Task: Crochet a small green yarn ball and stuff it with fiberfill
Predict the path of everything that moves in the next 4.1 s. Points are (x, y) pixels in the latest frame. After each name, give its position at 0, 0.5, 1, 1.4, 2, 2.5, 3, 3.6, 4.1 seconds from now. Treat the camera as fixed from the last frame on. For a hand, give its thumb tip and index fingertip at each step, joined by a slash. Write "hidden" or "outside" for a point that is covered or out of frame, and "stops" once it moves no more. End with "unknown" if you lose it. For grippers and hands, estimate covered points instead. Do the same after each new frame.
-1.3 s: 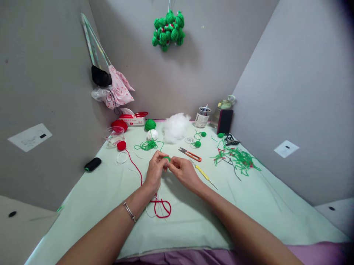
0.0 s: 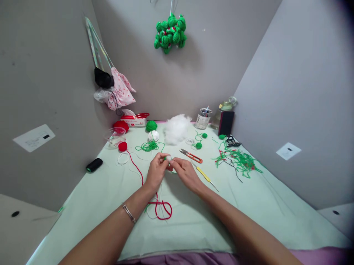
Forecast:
small green crochet ball: (167, 158) (167, 160) (166, 161) (159, 155) (164, 159) (166, 160) (166, 161) (169, 162) (165, 157)
yellow crochet hook: (204, 174) (204, 174) (204, 174) (204, 174) (182, 174) (184, 180) (190, 177) (190, 180) (190, 183)
left hand: (170, 156)/(170, 156) (170, 160)/(168, 157) (170, 158)/(169, 157) (162, 155)/(161, 152) (168, 160)/(168, 156) (170, 161)/(169, 157) (171, 161)/(170, 158) (172, 162)/(172, 161) (167, 157)/(167, 153)
right hand: (169, 161)/(172, 171) (169, 160)/(174, 171) (168, 171)/(164, 170) (199, 165)/(198, 165) (176, 164)/(176, 173) (171, 168)/(171, 171) (171, 164)/(173, 170) (169, 171)/(173, 174) (168, 175)/(167, 184)

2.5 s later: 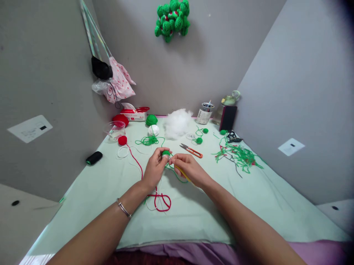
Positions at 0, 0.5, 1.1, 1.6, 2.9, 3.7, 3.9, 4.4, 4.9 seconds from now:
yellow crochet hook: (183, 173) (189, 170) (190, 173) (190, 176) (182, 157) (185, 174) (185, 172) (186, 178) (187, 186)
right hand: (171, 162)/(171, 165) (171, 158)/(173, 163) (168, 165)/(173, 168) (167, 168)/(166, 178) (170, 154)/(175, 160) (172, 161)/(169, 167) (172, 161)/(170, 168) (169, 162)/(173, 168) (164, 177)/(162, 187)

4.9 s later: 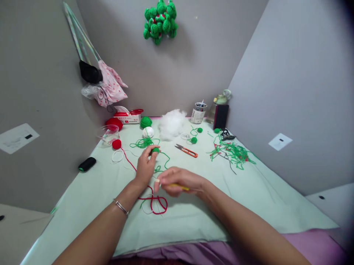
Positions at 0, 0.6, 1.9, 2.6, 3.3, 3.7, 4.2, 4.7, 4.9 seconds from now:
small green crochet ball: (155, 151) (165, 154) (166, 157) (167, 157) (167, 157) (166, 158) (166, 157) (160, 157) (153, 152)
yellow crochet hook: (180, 187) (195, 169) (195, 169) (195, 169) (195, 169) (195, 169) (195, 169) (195, 169) (192, 169)
left hand: (160, 153)/(160, 148) (167, 153)/(167, 150) (171, 158)/(168, 156) (172, 158)/(166, 156) (170, 158)/(166, 157) (171, 159)/(165, 157) (170, 158)/(164, 157) (164, 155)/(161, 152) (157, 150)/(154, 148)
right hand: (158, 179)/(157, 189) (160, 162)/(158, 164) (169, 159)/(171, 165) (168, 158)/(173, 163) (168, 161)/(174, 163) (167, 160)/(172, 163) (168, 159)/(172, 162) (165, 164)/(163, 167) (180, 155)/(177, 154)

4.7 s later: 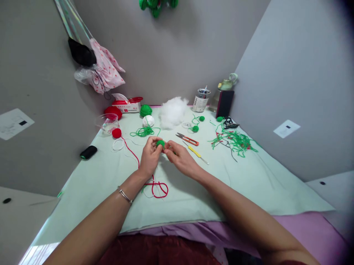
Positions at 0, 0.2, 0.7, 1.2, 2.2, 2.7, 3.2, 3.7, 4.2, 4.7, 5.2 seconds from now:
small green crochet ball: (160, 144) (153, 139) (158, 143) (159, 144) (161, 145) (160, 142) (156, 140) (162, 143) (160, 140) (160, 144) (161, 145)
yellow crochet hook: (195, 152) (192, 153) (187, 155) (178, 160) (179, 157) (180, 155) (175, 159) (176, 157) (181, 158) (178, 156) (178, 154)
left hand: (164, 143)/(161, 140) (157, 138)/(154, 136) (162, 143)/(162, 139) (164, 145)/(158, 142) (164, 140)/(164, 142) (163, 143)/(158, 140) (161, 143)/(156, 138) (166, 146)/(165, 140) (164, 139)/(165, 136) (165, 145)/(164, 141) (166, 145)/(165, 144)
right hand: (165, 151)/(163, 154) (181, 143)/(178, 142) (179, 145)/(179, 149) (167, 151)/(161, 153) (162, 154)/(163, 156) (170, 148)/(164, 154) (165, 154)/(161, 161) (166, 149)/(164, 154) (171, 153)/(170, 161) (168, 150)/(166, 156) (167, 146)/(167, 153)

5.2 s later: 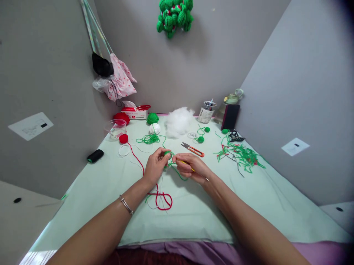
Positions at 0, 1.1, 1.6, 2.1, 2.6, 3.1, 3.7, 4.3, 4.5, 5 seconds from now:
small green crochet ball: (168, 155) (167, 153) (166, 154) (168, 154) (168, 157) (156, 142) (167, 149) (169, 160) (172, 157) (171, 156)
yellow crochet hook: (188, 167) (185, 169) (187, 168) (189, 167) hidden hidden (200, 154) (199, 160) stops
left hand: (173, 154)/(171, 153) (168, 157)/(170, 150) (171, 155)/(172, 150) (173, 155)/(174, 150) (173, 156)/(174, 156) (160, 143)/(160, 139) (173, 150)/(170, 145) (175, 160)/(172, 158) (177, 158)/(178, 159) (175, 156)/(177, 149)
right hand: (174, 156)/(173, 163) (175, 165)/(175, 170) (178, 161)/(176, 168) (177, 159)/(176, 167) (170, 165)/(176, 171) (168, 188)/(164, 200) (174, 155)/(175, 166) (163, 171)/(171, 179) (175, 157)/(180, 172) (175, 160)/(175, 165)

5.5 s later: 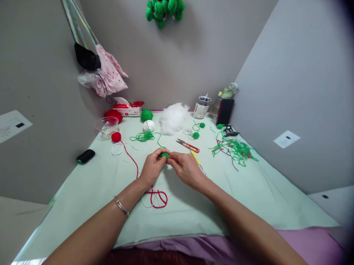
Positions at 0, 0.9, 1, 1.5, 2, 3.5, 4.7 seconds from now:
small green crochet ball: (164, 155) (142, 143) (140, 142) (157, 155) (176, 170) (175, 167) (183, 174)
yellow crochet hook: (196, 158) (196, 158) (196, 158) (193, 150) (217, 162) (197, 161) (207, 172)
right hand: (169, 159)/(167, 165) (199, 216)/(191, 224) (188, 171)/(182, 175) (195, 156)/(192, 157) (206, 160)/(199, 159) (210, 158)/(205, 156) (192, 169)/(186, 166)

